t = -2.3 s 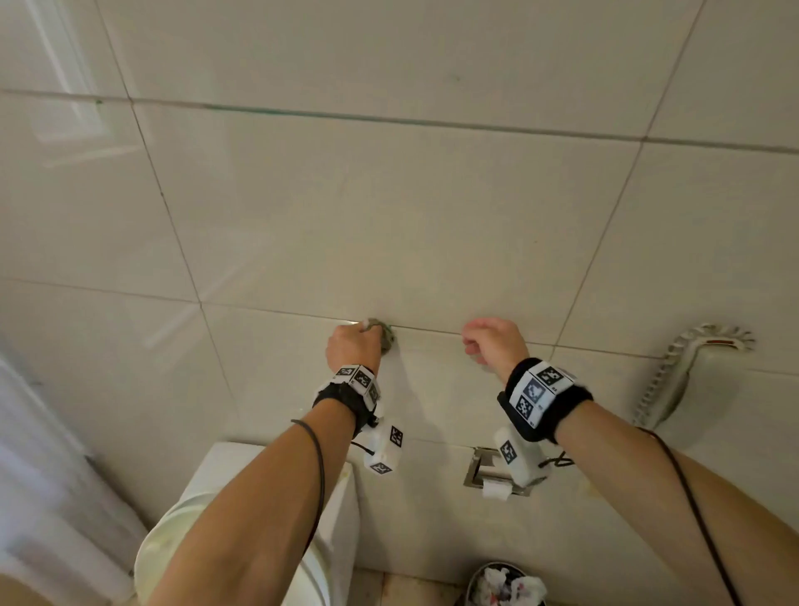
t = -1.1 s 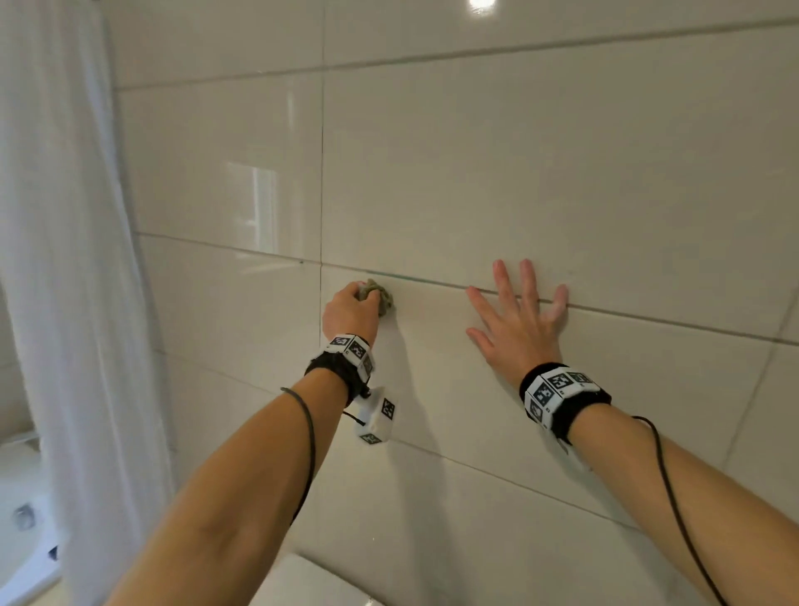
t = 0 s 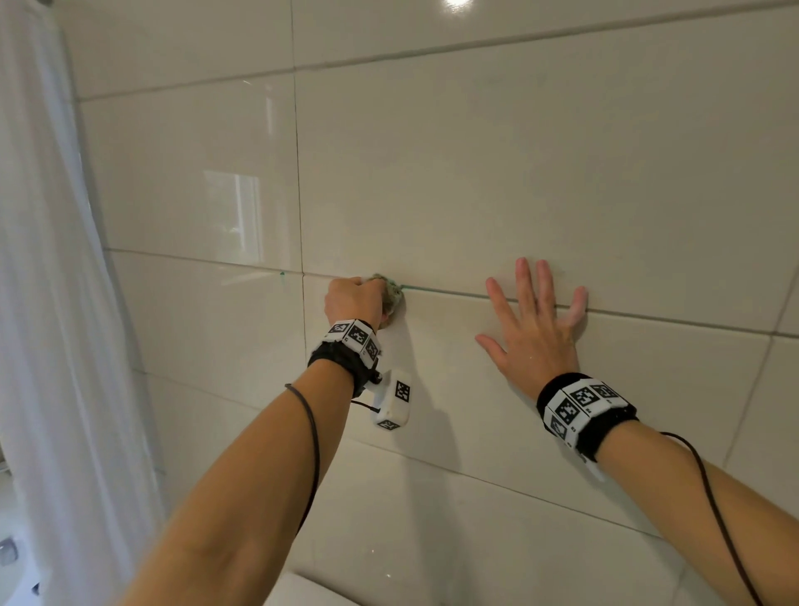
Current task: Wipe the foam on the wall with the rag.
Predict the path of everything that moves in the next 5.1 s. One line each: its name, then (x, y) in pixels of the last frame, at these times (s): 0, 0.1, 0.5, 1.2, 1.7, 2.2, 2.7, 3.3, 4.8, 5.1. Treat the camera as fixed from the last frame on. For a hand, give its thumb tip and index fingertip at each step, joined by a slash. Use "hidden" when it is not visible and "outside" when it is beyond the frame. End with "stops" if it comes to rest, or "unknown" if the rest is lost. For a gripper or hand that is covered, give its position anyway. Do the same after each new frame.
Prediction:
olive green rag: (390, 296) (404, 298) (479, 310) (671, 337) outside (783, 456) (771, 454) outside (576, 326) (475, 310)
left hand: (377, 282)/(380, 293) (393, 283)/(396, 295) (470, 292)/(472, 308) (665, 322)/(666, 338) outside/(792, 356) (772, 480)/(760, 385) (766, 484)/(763, 447) (774, 453)/(728, 366) (441, 367)/(403, 303) (386, 356)/(349, 296)
right hand: (484, 334)/(498, 281) (502, 335)/(521, 279) (605, 338)/(642, 271) (772, 385)/outside outside outside/(783, 433) outside outside (565, 338)/(575, 313) (469, 327)/(476, 302)

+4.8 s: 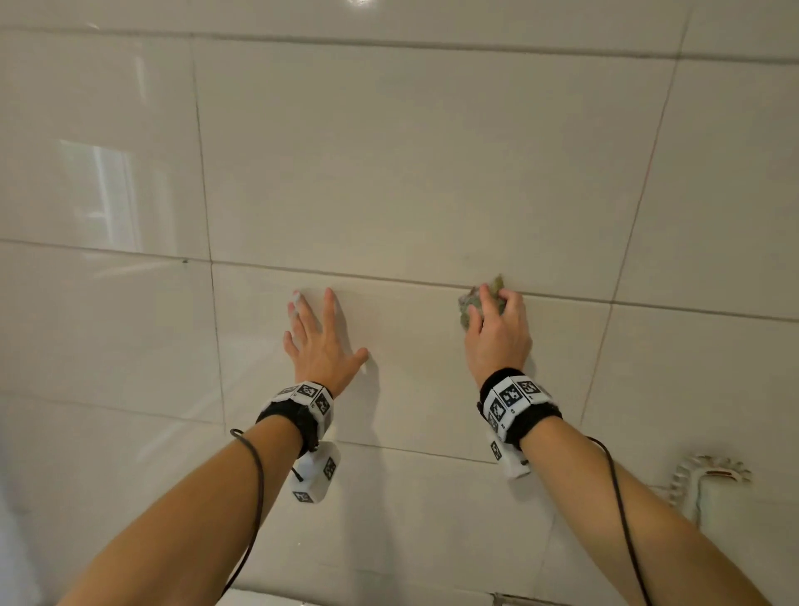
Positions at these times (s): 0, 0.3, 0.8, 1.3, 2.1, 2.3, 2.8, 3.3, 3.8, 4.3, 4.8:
olive green rag: (479, 304) (394, 294) (252, 287) (166, 268) (178, 293) (170, 283) (216, 225) (410, 114) (643, 82) (658, 79) (573, 74)
left hand: (364, 349)/(324, 290) (309, 343)/(267, 284) (201, 349)/(149, 294) (156, 346)/(102, 300) (164, 348)/(121, 307) (157, 347)/(112, 305) (184, 289)/(149, 234) (355, 197)/(338, 130) (484, 167)/(469, 114) (472, 170)/(465, 117) (441, 176)/(440, 125)
right hand: (471, 314)/(478, 293) (390, 309)/(395, 286) (248, 300)/(252, 280) (167, 274)/(176, 275) (180, 289)/(196, 297) (170, 282)/(183, 286) (219, 220)/(219, 218) (416, 110)/(411, 94) (653, 73)/(656, 53) (671, 65)/(672, 54) (586, 62)/(587, 54)

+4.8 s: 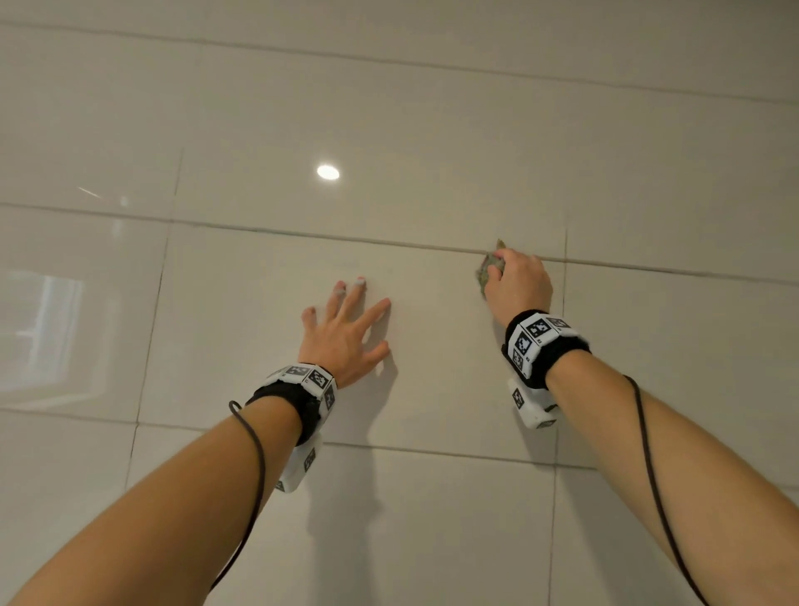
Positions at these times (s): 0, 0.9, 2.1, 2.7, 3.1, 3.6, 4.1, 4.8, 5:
olive green rag: (489, 269) (307, 252) (189, 246) (159, 452) (188, 509) outside outside outside outside
left hand: (386, 341)/(384, 299) (237, 341)/(225, 293) (174, 358)/(176, 313) (107, 468)/(118, 399) (98, 556)/(115, 472) outside outside outside outside
right hand: (497, 262)/(498, 255) (309, 250)/(311, 241) (186, 246)/(186, 231) (155, 456)/(155, 458) (185, 519)/(181, 516) outside outside outside outside

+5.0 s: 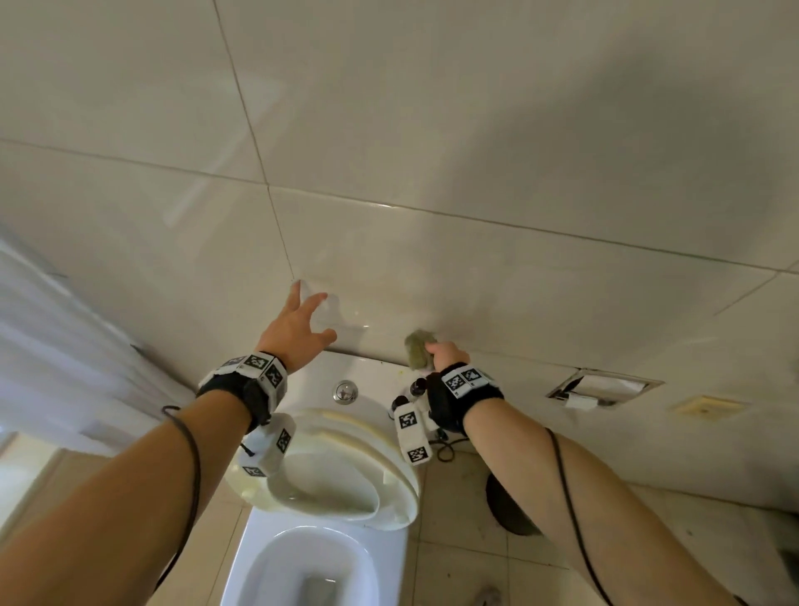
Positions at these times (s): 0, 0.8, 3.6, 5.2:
olive green rag: (419, 349) (395, 337) (745, 297) hidden
left hand: (332, 331)/(325, 294) (319, 319)/(314, 292) (654, 327)/(637, 289) (606, 353)/(593, 323)
right hand: (428, 344)/(429, 355) (406, 333)/(406, 335) (767, 312)/(735, 307) unknown

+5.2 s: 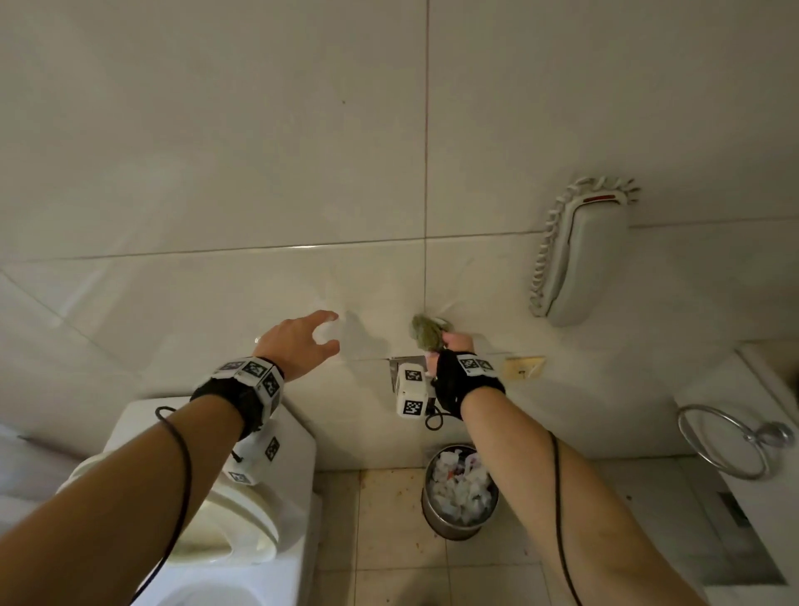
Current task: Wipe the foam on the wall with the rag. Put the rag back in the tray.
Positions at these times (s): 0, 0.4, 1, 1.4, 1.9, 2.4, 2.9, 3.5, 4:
olive green rag: hidden hidden (482, 245) (480, 199) (588, 247) outside outside outside outside
left hand: (337, 339)/(336, 315) (362, 313)/(360, 286) (373, 274)/(369, 245) (359, 214)/(353, 200) (459, 228)/(457, 202) (792, 367)/(774, 331) outside outside outside

